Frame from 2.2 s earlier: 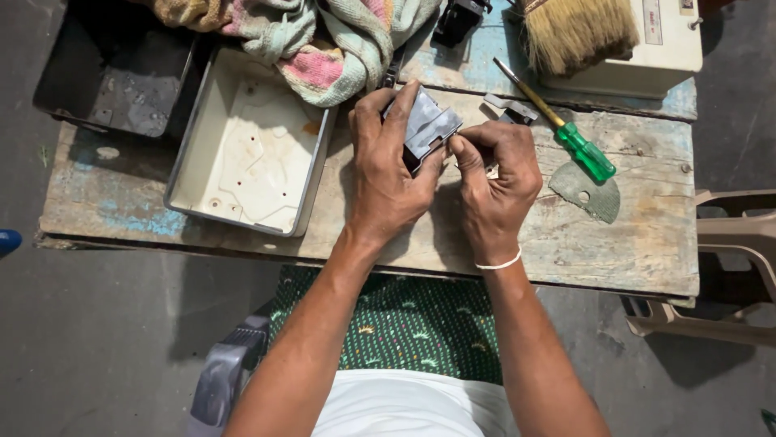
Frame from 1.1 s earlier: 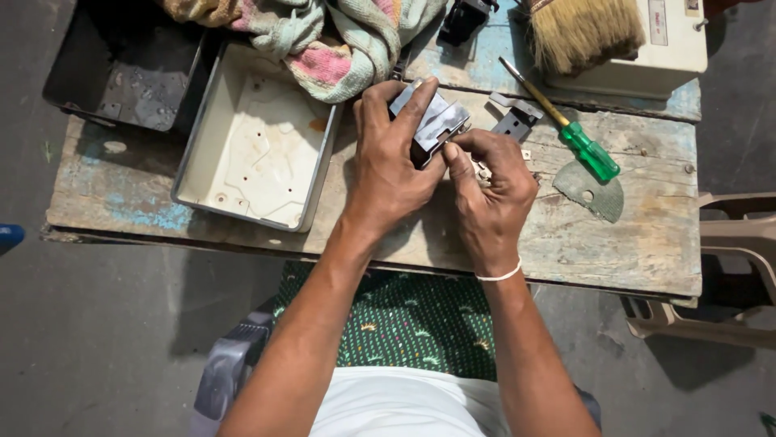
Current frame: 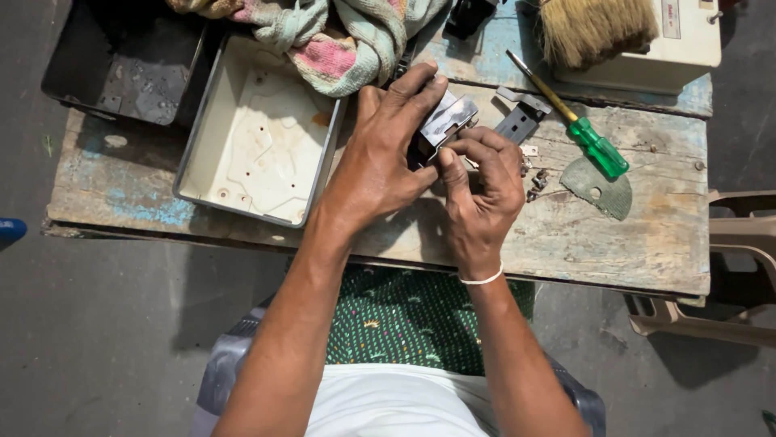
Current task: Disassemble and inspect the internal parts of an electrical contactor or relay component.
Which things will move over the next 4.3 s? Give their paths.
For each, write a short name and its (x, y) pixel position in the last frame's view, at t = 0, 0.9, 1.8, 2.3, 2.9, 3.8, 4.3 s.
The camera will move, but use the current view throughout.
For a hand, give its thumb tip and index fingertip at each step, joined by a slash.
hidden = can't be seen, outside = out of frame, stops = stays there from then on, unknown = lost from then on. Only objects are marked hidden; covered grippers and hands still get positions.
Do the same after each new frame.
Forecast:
right hand: (442, 152)/(448, 143) (442, 151)/(444, 151) (441, 136)/(455, 166) (447, 130)/(456, 157) (443, 142)/(450, 153) (456, 134)/(461, 154) (457, 136)/(460, 146)

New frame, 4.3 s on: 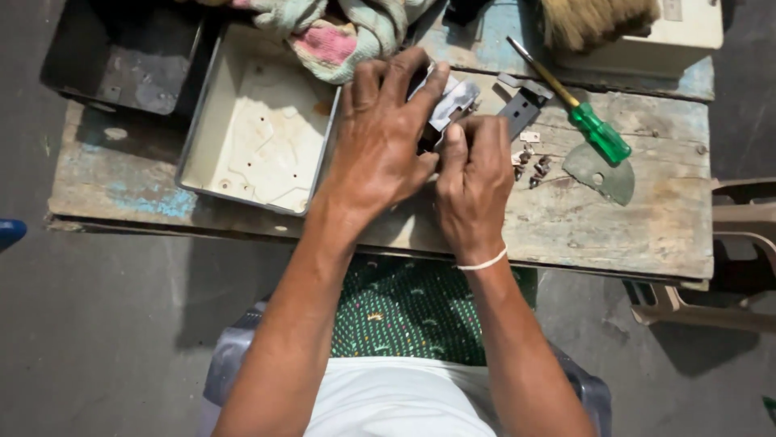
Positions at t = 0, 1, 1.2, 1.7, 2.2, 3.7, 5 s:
black contactor body with grey metal plate: (447, 106) (451, 105) (454, 104) (454, 105) (454, 107) (467, 72) (464, 70)
left hand: (428, 156)/(441, 66) (427, 149)/(442, 75) (428, 150)/(443, 74) (424, 146)/(443, 73) (424, 147)/(443, 76) (486, 62)/(454, 17) (480, 60)/(450, 24)
right hand: (454, 122)/(457, 134) (458, 127)/(459, 138) (457, 122)/(459, 145) (453, 124)/(459, 135) (454, 126)/(462, 140) (445, 174)/(449, 155) (453, 170)/(452, 153)

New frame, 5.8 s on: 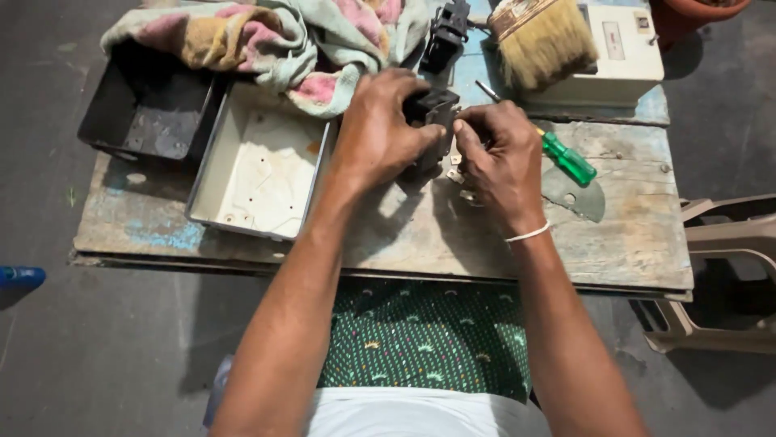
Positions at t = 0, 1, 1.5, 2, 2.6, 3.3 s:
black contactor body with grey metal plate: (430, 125) (412, 173) (413, 170) stops
left hand: (434, 129)/(424, 83) (406, 144)/(408, 139) (400, 142)/(406, 128) stops
right hand: (458, 124)/(463, 120) (428, 156)/(425, 140) (448, 140)/(446, 130) (428, 154)/(428, 142) (427, 145)/(430, 133) (433, 127)/(441, 123)

